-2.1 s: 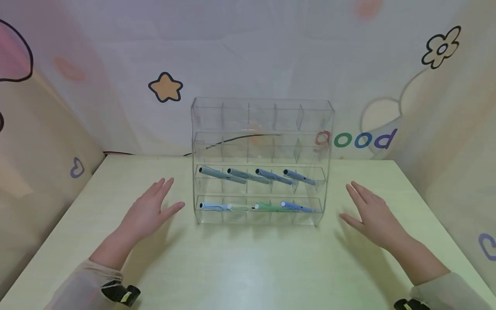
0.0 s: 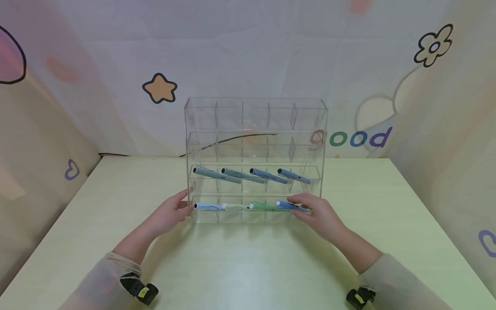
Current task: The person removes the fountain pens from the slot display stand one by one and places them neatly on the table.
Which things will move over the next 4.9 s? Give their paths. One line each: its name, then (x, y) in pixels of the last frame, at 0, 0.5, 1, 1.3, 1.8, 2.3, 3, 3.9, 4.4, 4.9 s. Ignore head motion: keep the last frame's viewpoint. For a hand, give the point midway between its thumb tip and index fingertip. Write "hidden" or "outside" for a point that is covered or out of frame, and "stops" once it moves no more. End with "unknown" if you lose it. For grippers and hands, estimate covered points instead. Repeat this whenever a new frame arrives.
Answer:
blue fountain pen with white cap end: (292, 206) (291, 205) (291, 197) (294, 193) (300, 193) (312, 198) (343, 199) (346, 202) (342, 203) (337, 202)
right hand: (289, 203) (286, 202) (286, 195) (289, 192) (296, 192) (308, 197) (334, 188) (335, 188) (331, 189) (327, 189)

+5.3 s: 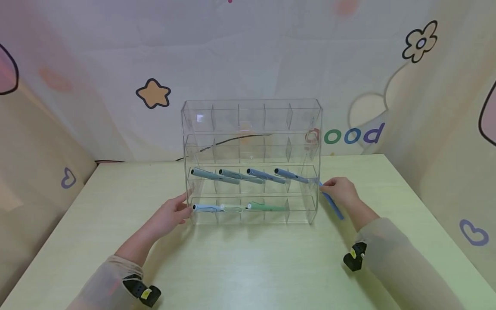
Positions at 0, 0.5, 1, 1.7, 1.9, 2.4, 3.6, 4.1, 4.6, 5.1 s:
right hand: (320, 186) (319, 187) (318, 187) (319, 191) (321, 191) (326, 185) (306, 197) (294, 200) (282, 201) (269, 203)

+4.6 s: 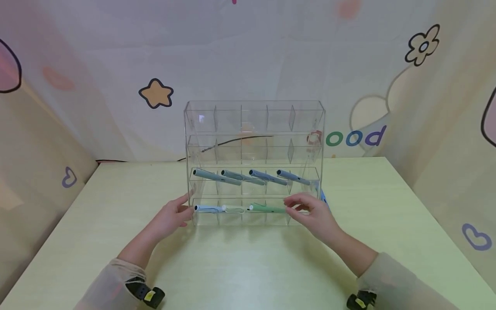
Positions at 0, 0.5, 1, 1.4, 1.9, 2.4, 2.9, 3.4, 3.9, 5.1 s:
green fountain pen: (266, 208) (266, 208) (266, 208) (266, 208) (266, 208) (269, 203) (280, 196) (289, 192) (309, 192) (332, 192)
right hand: (284, 203) (270, 204) (266, 205) (264, 205) (262, 205) (268, 200) (278, 193) (288, 187) (307, 184) (330, 181)

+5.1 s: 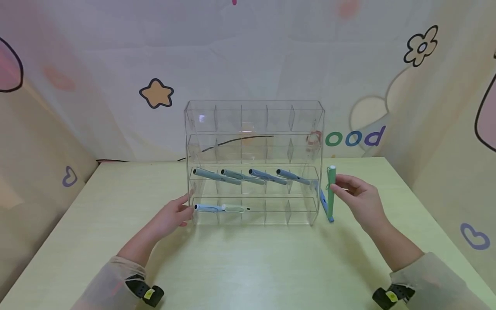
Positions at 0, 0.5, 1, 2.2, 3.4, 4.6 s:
green fountain pen: (331, 191) (336, 191) (338, 194) (338, 196) (336, 202) (331, 199)

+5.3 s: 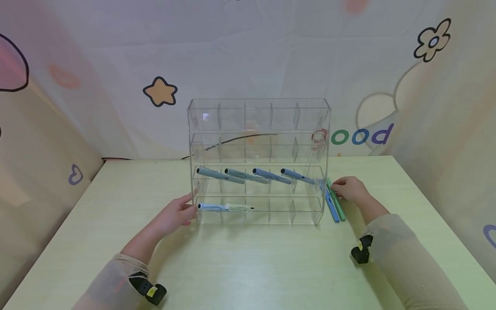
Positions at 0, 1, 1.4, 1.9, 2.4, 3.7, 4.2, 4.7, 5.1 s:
right hand: (330, 184) (334, 189) (333, 190) (334, 188) (328, 190) (284, 201) (265, 199) (254, 201) (244, 200)

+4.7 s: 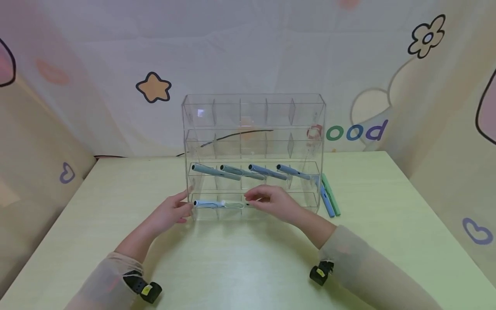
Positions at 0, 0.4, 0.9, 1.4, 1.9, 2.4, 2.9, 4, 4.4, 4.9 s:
pale mint-white fountain pen: (235, 204) (235, 204) (235, 203) (238, 200) (246, 193) (263, 188) (282, 188) (320, 185) (336, 186) (343, 186)
right hand: (250, 197) (240, 197) (240, 199) (242, 200) (248, 192) (263, 186) (281, 185) (317, 179) (331, 178) (338, 177)

